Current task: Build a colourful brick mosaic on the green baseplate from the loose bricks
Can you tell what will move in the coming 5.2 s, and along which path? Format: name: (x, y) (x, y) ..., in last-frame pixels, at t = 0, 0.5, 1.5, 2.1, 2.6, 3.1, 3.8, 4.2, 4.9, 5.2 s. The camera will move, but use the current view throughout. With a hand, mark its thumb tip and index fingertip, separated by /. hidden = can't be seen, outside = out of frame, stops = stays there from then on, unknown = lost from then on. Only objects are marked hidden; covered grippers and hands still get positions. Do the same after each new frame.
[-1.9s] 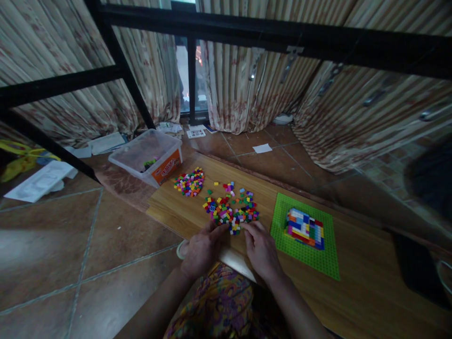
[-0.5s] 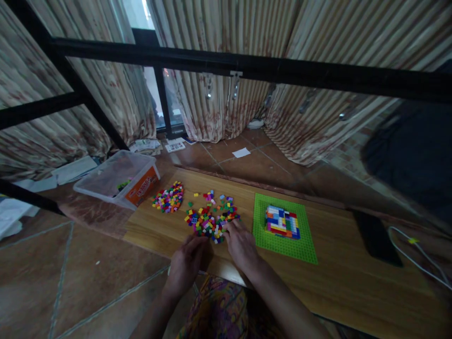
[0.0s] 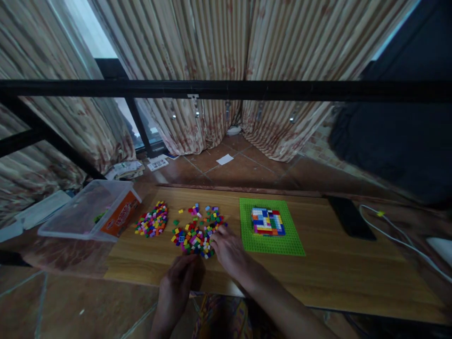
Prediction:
small red-orange brick: hidden (205, 263) (258, 216) (256, 217) (259, 225) (263, 220) (262, 221) hidden hidden hidden
small dark brick: hidden (262, 217) (273, 213) hidden hidden hidden hidden hidden hidden hidden
left hand: (194, 265)/(198, 259) (205, 266)/(203, 260) (271, 243)/(264, 219) (273, 246)/(264, 220) (259, 227)/(261, 224) (262, 222)/(266, 221) (259, 223)/(262, 220) (257, 229)/(256, 218) (255, 258)/(255, 235) (244, 265)/(249, 251)
right hand: (212, 240)/(211, 246) (265, 220)/(261, 221) (278, 214)/(278, 209) (266, 216)/(269, 209) (296, 220)/(290, 219) (283, 220)/(278, 219) (266, 218)/(269, 218) (288, 220)/(286, 216) (279, 245)/(279, 231) (282, 248)/(286, 234)

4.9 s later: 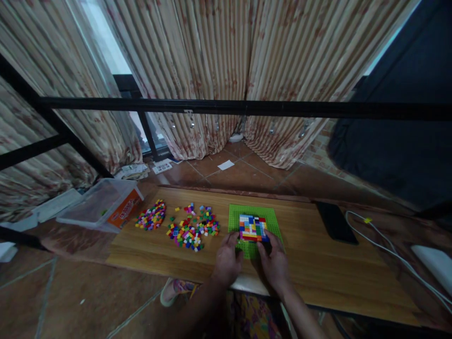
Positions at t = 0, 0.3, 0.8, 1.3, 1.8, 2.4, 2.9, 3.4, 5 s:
small blue brick: hidden hidden hidden hidden hidden (210, 234) (252, 232) (240, 219) hidden
left hand: (239, 254)/(241, 233) (227, 257)/(232, 245) (156, 239)/(159, 233) (161, 232)/(162, 231) stops
right hand: (261, 242)/(263, 230) (263, 245)/(269, 232) (221, 255)/(216, 247) (211, 239)/(206, 236) (195, 252)/(194, 247) (211, 243)/(209, 239) (254, 236)/(253, 233) (243, 221)/(240, 220) (242, 218)/(246, 216)

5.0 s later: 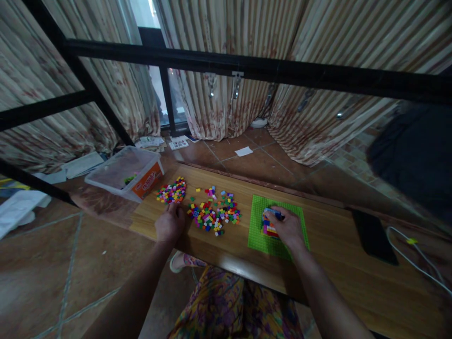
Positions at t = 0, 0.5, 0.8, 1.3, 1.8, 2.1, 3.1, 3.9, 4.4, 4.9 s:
small blue brick: hidden hidden hidden hidden (241, 238) (249, 238) (266, 216) stops
right hand: (267, 211)/(270, 209) (216, 235)/(213, 233) (206, 232)/(206, 229) (209, 223)/(208, 227) (246, 235)/(242, 235) (255, 239)/(250, 236) (271, 217)/(267, 216) (271, 215)/(271, 216) (273, 214)/(272, 216) (253, 240)/(250, 240)

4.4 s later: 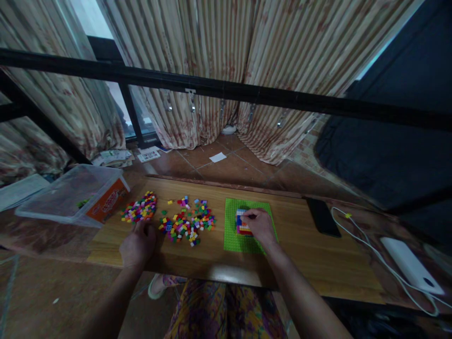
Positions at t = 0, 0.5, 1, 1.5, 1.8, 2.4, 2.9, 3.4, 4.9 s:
right hand: (244, 215)/(244, 217) (228, 244)/(225, 245) (201, 247)/(197, 245) (191, 229)/(188, 229) (175, 207)/(173, 205) (184, 230)/(180, 232) (241, 223)/(237, 225) (242, 223)/(237, 222) (207, 229)/(205, 224)

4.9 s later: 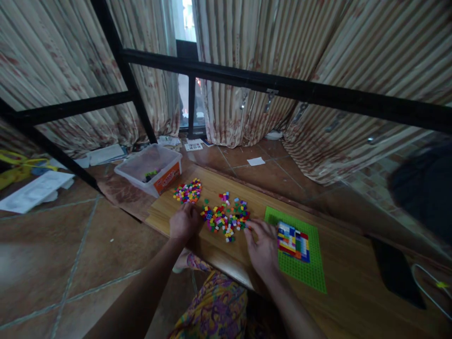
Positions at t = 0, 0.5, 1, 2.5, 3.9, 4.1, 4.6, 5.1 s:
small orange brick: hidden hidden hidden (244, 237) (254, 231) (285, 241) stops
right hand: (248, 229)/(245, 223) (230, 229)/(226, 226) (219, 220)/(215, 218) (245, 239)/(240, 236) (256, 239)/(254, 233) (288, 249)/(284, 245) (283, 240)/(284, 241) (285, 242)/(282, 239)

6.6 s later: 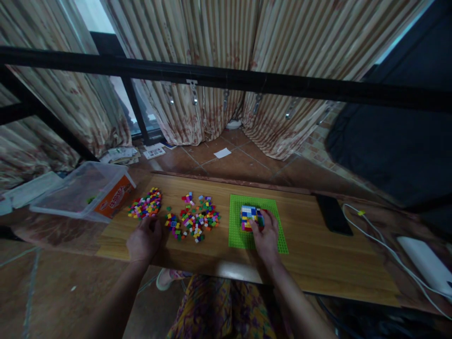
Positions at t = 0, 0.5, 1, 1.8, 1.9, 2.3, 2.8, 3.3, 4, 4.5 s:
small red brick: hidden hidden hidden hidden hidden hidden (173, 222) (191, 230) (220, 243) (215, 235)
left hand: (158, 222)/(155, 220) (159, 222)/(155, 220) (161, 222)/(158, 223) (158, 222)/(159, 223) (158, 222)/(159, 223) (158, 223)/(159, 223) (157, 223)/(158, 222) (185, 240)/(189, 243) (208, 242)/(206, 250) (204, 239)/(206, 236)
right hand: (253, 220)/(259, 210) (249, 234)/(249, 223) (208, 244)/(204, 238) (175, 227)/(175, 225) (179, 226)/(178, 223) (175, 226)/(174, 223) (177, 226)/(170, 221) (186, 245)/(177, 234) (224, 244)/(219, 244) (218, 237)/(212, 236)

